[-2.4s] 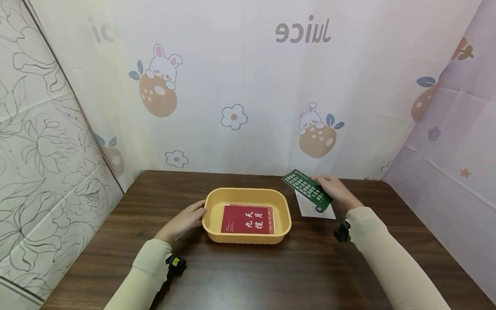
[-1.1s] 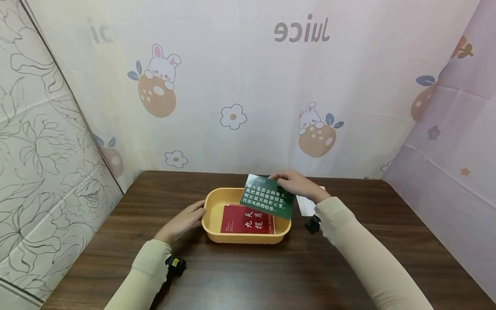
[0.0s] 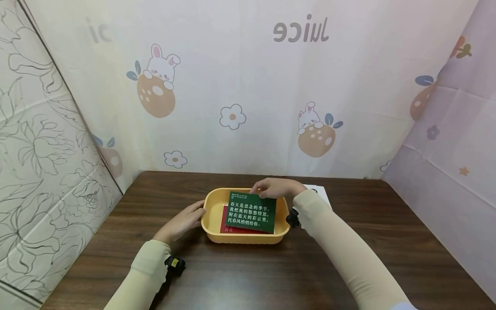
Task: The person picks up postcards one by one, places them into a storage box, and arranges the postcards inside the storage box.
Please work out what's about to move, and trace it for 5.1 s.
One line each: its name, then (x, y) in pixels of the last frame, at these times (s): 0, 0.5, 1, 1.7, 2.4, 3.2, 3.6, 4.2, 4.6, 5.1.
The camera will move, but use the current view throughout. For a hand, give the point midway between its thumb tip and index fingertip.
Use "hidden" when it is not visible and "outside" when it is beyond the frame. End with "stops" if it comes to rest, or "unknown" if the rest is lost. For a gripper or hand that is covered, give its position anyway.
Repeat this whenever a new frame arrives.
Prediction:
right hand: (263, 197) (260, 201) (262, 205) (262, 203) (279, 178) (310, 187) (318, 193) (329, 201) stops

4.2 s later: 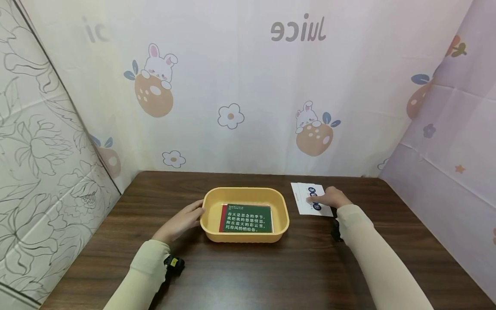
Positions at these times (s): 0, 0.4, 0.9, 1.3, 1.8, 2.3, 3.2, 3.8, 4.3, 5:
white postcard with blue circles: (312, 199) (312, 199) (312, 199) (312, 199) (314, 199) (320, 197) (315, 189) (306, 183) (295, 184) (270, 193)
right hand: (327, 200) (329, 201) (329, 200) (328, 201) (332, 201) (340, 196) (337, 186) (324, 174) (310, 172) (282, 179)

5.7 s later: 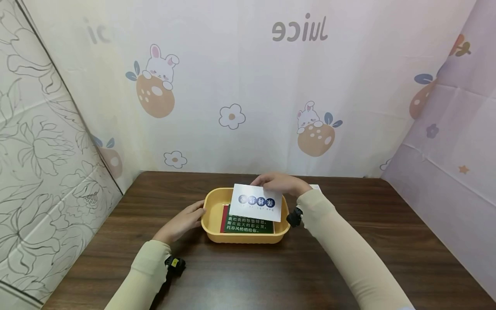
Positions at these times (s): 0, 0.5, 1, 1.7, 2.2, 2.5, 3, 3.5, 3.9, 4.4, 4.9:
white postcard with blue circles: (256, 202) (250, 211) (248, 215) (247, 217) stops
white Good Luck postcard: (315, 188) (315, 188) (315, 188) (315, 188) (315, 188) (315, 188) (315, 188) (315, 188) (315, 188) (315, 188) (312, 200)
right hand: (265, 190) (259, 198) (256, 202) (256, 201) (261, 193) (266, 189) (292, 183) (309, 189) (322, 192) (329, 199) (324, 202)

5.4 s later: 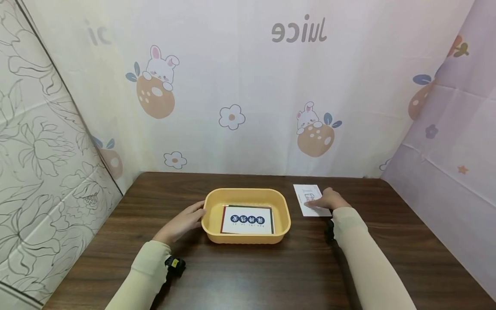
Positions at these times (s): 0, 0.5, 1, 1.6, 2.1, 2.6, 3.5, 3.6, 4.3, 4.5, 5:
white Good Luck postcard: (312, 200) (315, 201) (318, 201) (319, 196) (312, 186) (303, 184) (278, 187) (274, 188) (261, 202) (258, 206) (252, 211)
right hand: (326, 201) (328, 202) (334, 199) (338, 192) (328, 177) (317, 173) (290, 173) (287, 175) (270, 188) (267, 191) (261, 196)

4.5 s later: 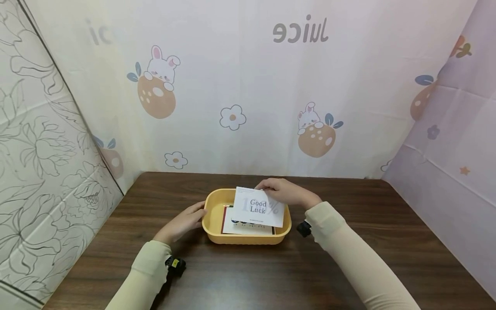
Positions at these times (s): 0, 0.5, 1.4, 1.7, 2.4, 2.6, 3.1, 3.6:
white Good Luck postcard: (259, 207) (253, 212) (251, 217) (249, 217) (250, 220) stops
right hand: (267, 192) (262, 196) (259, 203) (259, 202) (260, 205) (260, 204) (265, 200) (277, 197)

